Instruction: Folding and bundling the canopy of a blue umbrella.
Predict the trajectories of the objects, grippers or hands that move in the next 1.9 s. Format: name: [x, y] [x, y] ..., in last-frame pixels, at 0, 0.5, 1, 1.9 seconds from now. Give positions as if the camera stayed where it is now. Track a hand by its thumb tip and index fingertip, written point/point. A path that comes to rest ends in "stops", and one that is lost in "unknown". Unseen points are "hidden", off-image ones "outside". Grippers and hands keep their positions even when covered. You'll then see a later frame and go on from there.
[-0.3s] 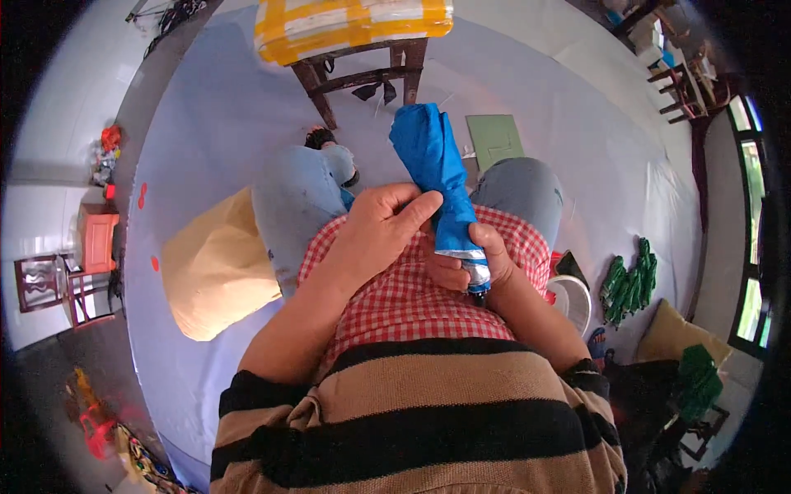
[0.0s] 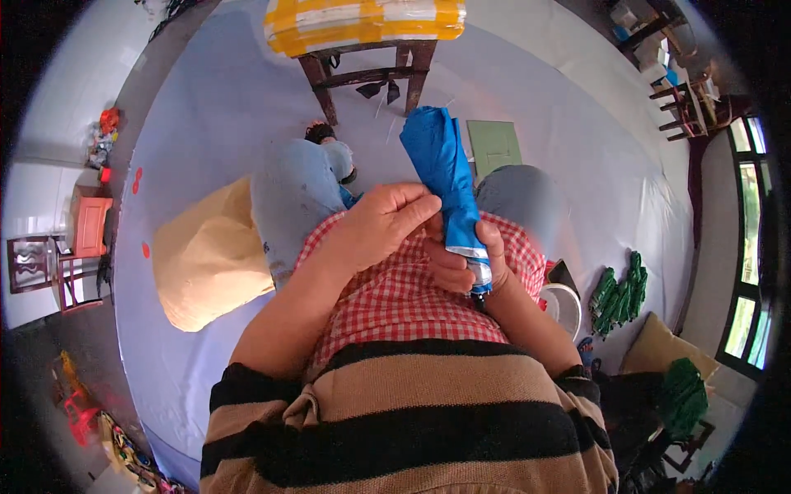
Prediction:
blue folding umbrella: [452, 195] [441, 203] [420, 214] [403, 188]
left hand: [440, 203]/[431, 223] [432, 209]/[423, 225] [414, 208]/[433, 186] [429, 183]/[386, 124]
right hand: [486, 218]/[438, 232] [474, 220]/[433, 245] [456, 229]/[397, 263] [443, 214]/[408, 205]

